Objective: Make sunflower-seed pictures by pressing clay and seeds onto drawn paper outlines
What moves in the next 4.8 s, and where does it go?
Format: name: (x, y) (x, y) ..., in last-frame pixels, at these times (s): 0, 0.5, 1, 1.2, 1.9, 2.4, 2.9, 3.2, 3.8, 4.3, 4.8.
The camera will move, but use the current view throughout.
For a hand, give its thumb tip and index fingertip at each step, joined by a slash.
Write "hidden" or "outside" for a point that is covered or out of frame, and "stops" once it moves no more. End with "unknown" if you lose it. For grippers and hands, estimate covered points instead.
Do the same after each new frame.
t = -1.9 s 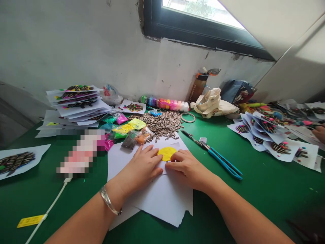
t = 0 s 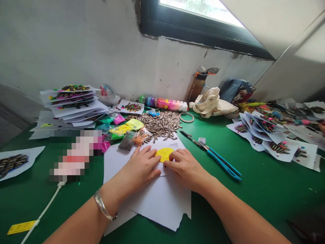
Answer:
left hand: (159, 170)/(162, 162) (159, 170)/(162, 161) (157, 170)/(161, 160) (157, 169)/(162, 161) (158, 169)/(162, 161) (157, 170)/(162, 161) (158, 170)/(162, 161) (157, 170)/(162, 160) (157, 162)/(160, 155) (143, 144)/(145, 145) (132, 140)/(128, 132)
right hand: (172, 165)/(164, 165) (171, 165)/(168, 169) (172, 166)/(164, 165) (171, 167)/(164, 166) (172, 168)/(165, 169) (173, 168)/(165, 169) (174, 164)/(164, 163) (179, 159)/(167, 157) (181, 149)/(174, 149) stops

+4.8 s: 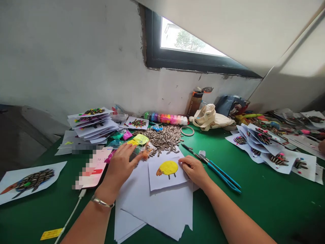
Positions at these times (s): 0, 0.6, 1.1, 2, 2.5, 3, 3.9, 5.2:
plastic bag of magenta clay: (127, 135) (127, 135) (127, 135) (127, 131) (155, 158) (153, 161) (157, 163) (159, 168)
left hand: (141, 154)/(138, 147) (133, 151)/(135, 146) (139, 155)/(140, 148) (125, 131)/(124, 121) (153, 158)/(145, 139) (159, 161)/(161, 160) (163, 165)/(165, 162) (160, 167)/(162, 163)
right hand: (183, 162)/(178, 162) (182, 163)/(177, 164) (183, 164)/(177, 165) (180, 164)/(175, 166) (160, 162)/(159, 150) (155, 161)/(154, 160) (160, 162)/(157, 160) (162, 162)/(160, 167)

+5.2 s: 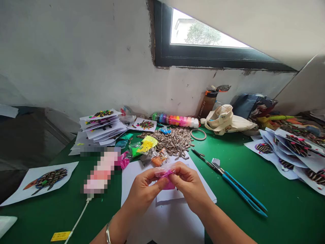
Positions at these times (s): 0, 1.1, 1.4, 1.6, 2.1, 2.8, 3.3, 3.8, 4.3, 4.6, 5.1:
plastic bag of magenta clay: (167, 179) (163, 183) (161, 188) (162, 190) (161, 201) (159, 201) (159, 203) (158, 203) (156, 198) (156, 198) (155, 201)
left hand: (168, 178)/(170, 172) (166, 177)/(168, 177) (166, 178)/(167, 183) (167, 180)/(167, 188) (171, 190)/(168, 195) (169, 188)/(165, 194) (169, 191)/(167, 194) (167, 191)/(168, 193) (167, 188)/(164, 191) (167, 189)/(164, 192) (161, 187)/(162, 193)
right hand: (170, 174)/(168, 178) (172, 172)/(167, 177) (169, 177)/(167, 181) (169, 179)/(166, 183) (170, 186)/(173, 189) (172, 185)/(173, 189) (171, 190)/(173, 193) (171, 182)/(171, 189) (168, 183)/(170, 190) (167, 191)/(169, 193) (166, 184)/(169, 194)

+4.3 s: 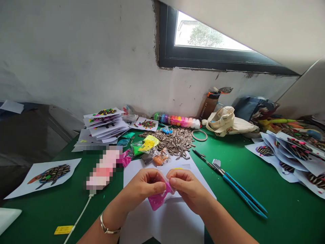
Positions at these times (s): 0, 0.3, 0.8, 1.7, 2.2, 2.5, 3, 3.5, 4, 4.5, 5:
plastic bag of magenta clay: (158, 195) (158, 195) (157, 197) (158, 194) (160, 189) (157, 189) (156, 185) (158, 190) (157, 187) (156, 187) (157, 192)
left hand: (169, 185)/(166, 189) (169, 187)/(166, 190) (163, 185)/(164, 190) (168, 180)/(164, 187) (168, 186)/(166, 185) (166, 181)/(162, 184) (165, 175)/(161, 180) (171, 179)/(165, 186) (165, 172)/(162, 182) (165, 173)/(162, 182) (169, 179)/(164, 188)
right hand: (170, 181)/(171, 188) (169, 188)/(170, 190) (169, 181)/(171, 192) (166, 182)/(171, 188) (171, 177)/(174, 185) (170, 179)/(172, 177) (165, 181)/(163, 176) (167, 178)/(169, 182) (164, 186)/(160, 177) (165, 187)/(166, 186) (167, 186)/(170, 190)

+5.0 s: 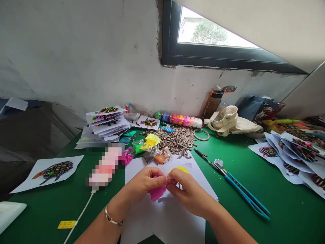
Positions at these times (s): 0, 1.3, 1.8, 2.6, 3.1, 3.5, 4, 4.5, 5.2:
plastic bag of magenta clay: (158, 190) (147, 166) (139, 156) stops
left hand: (170, 178)/(165, 187) (153, 156)/(151, 160) (142, 149)/(142, 150) (142, 150)/(139, 148) stops
right hand: (168, 184)/(172, 189) (178, 166)/(178, 167) (179, 162)/(177, 169) (180, 161)/(181, 169) (175, 170)/(179, 167) (178, 162)/(178, 170) (177, 164)/(176, 165) (180, 162)/(176, 163) (182, 163)/(181, 168)

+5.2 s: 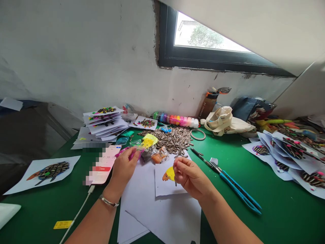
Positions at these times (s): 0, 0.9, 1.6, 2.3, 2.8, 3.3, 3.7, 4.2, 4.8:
small bit of magenta clay: (175, 166) hidden (170, 168) (168, 170) (166, 173) hidden hidden hidden hidden
right hand: (178, 162)/(177, 166) (175, 160)/(175, 170) (169, 167)/(168, 168) (168, 168)/(166, 173) (168, 171)/(167, 176) (166, 174)/(162, 176) (165, 173)/(162, 178) (169, 176)/(163, 181) (170, 176)/(162, 180)

